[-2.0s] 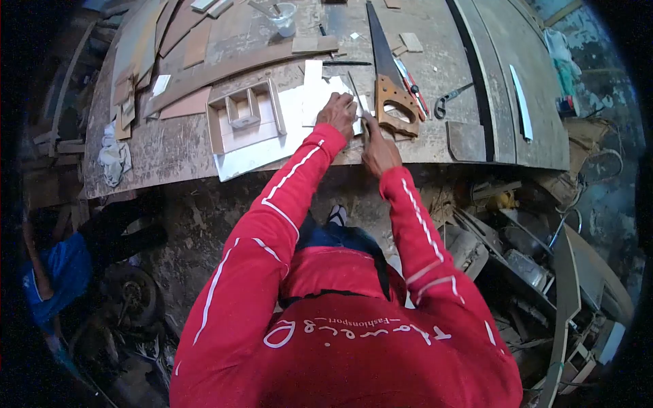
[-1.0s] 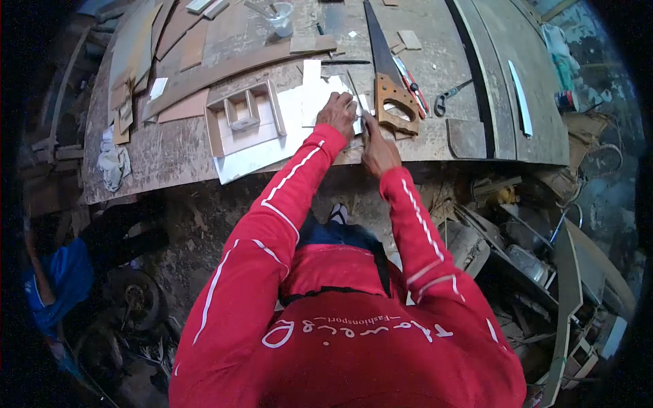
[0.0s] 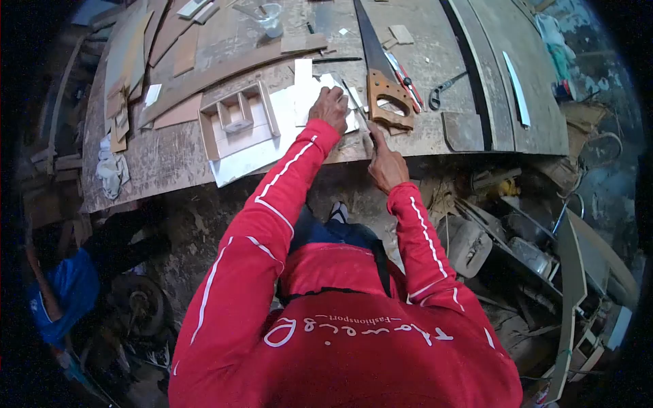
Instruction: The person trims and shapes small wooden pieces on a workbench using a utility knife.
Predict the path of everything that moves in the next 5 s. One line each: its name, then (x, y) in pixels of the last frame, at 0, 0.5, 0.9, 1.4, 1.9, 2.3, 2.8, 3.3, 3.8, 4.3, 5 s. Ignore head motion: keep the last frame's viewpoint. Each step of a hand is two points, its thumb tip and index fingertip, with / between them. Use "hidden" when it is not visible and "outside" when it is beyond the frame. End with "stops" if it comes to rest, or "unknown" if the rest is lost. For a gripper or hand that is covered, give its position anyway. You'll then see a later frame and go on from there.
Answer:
left hand: (345, 110)/(343, 104) (344, 111)/(338, 89) (348, 105)/(339, 95) (349, 101)/(344, 91) (348, 104)/(343, 92) (348, 104)/(344, 94) (349, 107)/(349, 106) (348, 111)/(341, 93) stops

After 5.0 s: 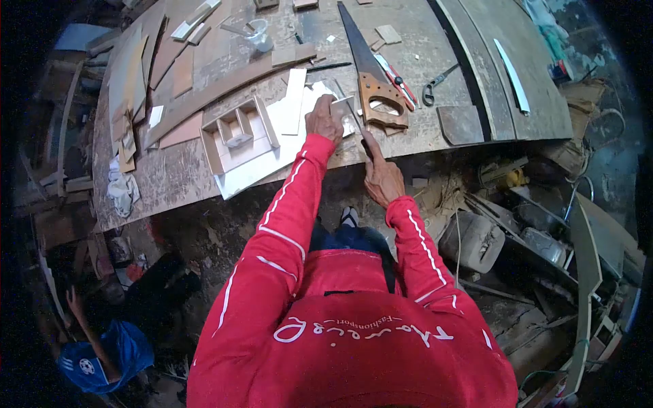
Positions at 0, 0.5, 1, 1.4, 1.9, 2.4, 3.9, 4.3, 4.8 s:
black-handled knife: (356, 119) (366, 132) (367, 131) (370, 130) (383, 131) (378, 141) (382, 139) (368, 141) (365, 140)
small pale wooden piece: (343, 104) (345, 116) (350, 115) (348, 115) (357, 110) (359, 122) (349, 114) stops
left hand: (342, 111)/(335, 100) (353, 118)/(345, 114) (351, 113)/(348, 109) (353, 118)/(344, 109) (349, 107)/(356, 114) (346, 119)/(357, 122) (339, 121)/(340, 117) (335, 115)/(327, 103) (343, 120)/(332, 102)
right hand: (369, 163)/(371, 133) (380, 172)/(381, 148) (382, 169)/(382, 145) (386, 170)/(386, 146) (413, 189)/(408, 159) (407, 204)/(405, 177) (391, 186)/(396, 157) (381, 184)/(380, 154) (381, 181)/(379, 152)

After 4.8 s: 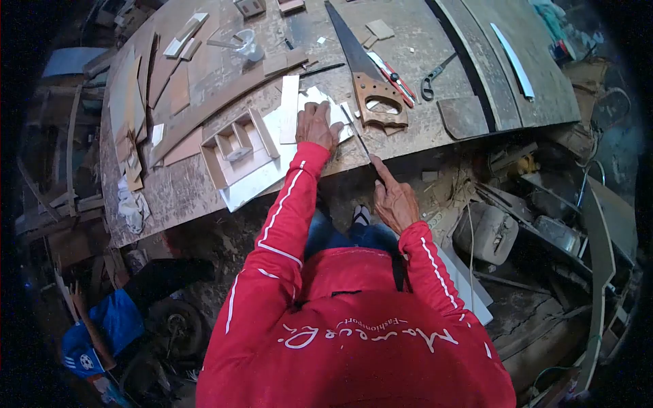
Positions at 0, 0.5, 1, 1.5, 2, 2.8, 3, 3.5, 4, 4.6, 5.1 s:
black-handled knife: (362, 145) (359, 143) (352, 136) (352, 137) (346, 124) (341, 115) (345, 124) stops
left hand: (340, 125)/(327, 106) (340, 127)/(330, 110) (340, 127)/(336, 116) stops
right hand: (381, 186)/(377, 156) (380, 188)/(375, 158) (368, 176)/(362, 145) (373, 178)/(367, 149) (365, 159)/(357, 132) (361, 150)/(351, 121) (366, 161)/(356, 133) (364, 158)/(356, 132) (361, 152)/(353, 125) (367, 160)/(358, 131) (365, 158)/(357, 130)

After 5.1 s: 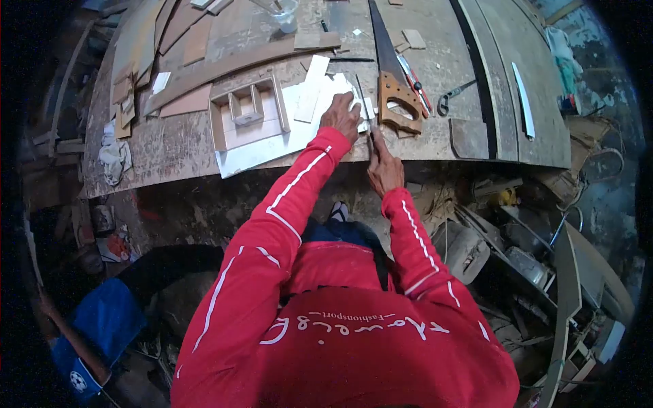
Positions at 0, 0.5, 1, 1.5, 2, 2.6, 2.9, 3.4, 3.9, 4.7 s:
black-handled knife: (367, 114) (366, 111) (372, 131) (369, 120) (369, 122) (372, 132) (372, 131) (367, 114) (369, 120) (369, 120)
right hand: (376, 153)/(377, 126) (376, 152)/(376, 125) (380, 171)/(382, 144) (379, 160)/(380, 132) (381, 164)/(380, 137) (381, 172)/(382, 144) (380, 173)/(381, 146) (378, 157)/(380, 127) (379, 159)/(380, 133) (378, 162)/(380, 133)

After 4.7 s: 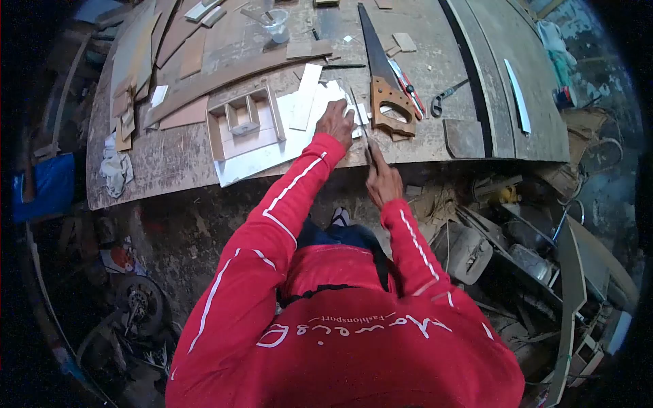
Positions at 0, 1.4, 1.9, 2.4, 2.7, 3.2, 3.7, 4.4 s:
right hand: (373, 166)/(373, 138) (369, 156)/(369, 127) (374, 178)/(374, 151) (373, 163)/(372, 136) (371, 152)/(369, 126) (374, 165)/(373, 139) (375, 170)/(375, 143) (374, 178)/(375, 151)

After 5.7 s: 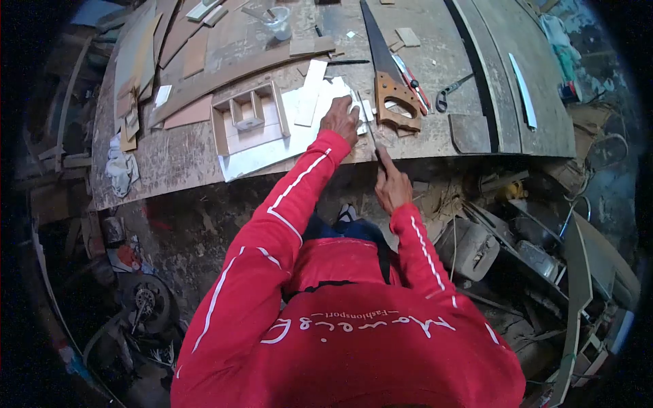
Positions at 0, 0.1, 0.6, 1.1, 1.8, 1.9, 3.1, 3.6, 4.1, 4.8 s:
black-handled knife: (369, 131) (368, 125) (365, 113) (373, 134) (365, 113) (368, 125) (372, 129) (376, 130) (376, 135) (366, 109)
right hand: (383, 169)/(381, 143) (380, 163)/(378, 138) (377, 154)/(377, 128) (384, 174)/(383, 147) (377, 155)/(376, 130) (377, 165)/(378, 138) (382, 170)/(381, 144) (387, 169)/(386, 141) (387, 176)/(386, 149) (376, 148)/(376, 120)

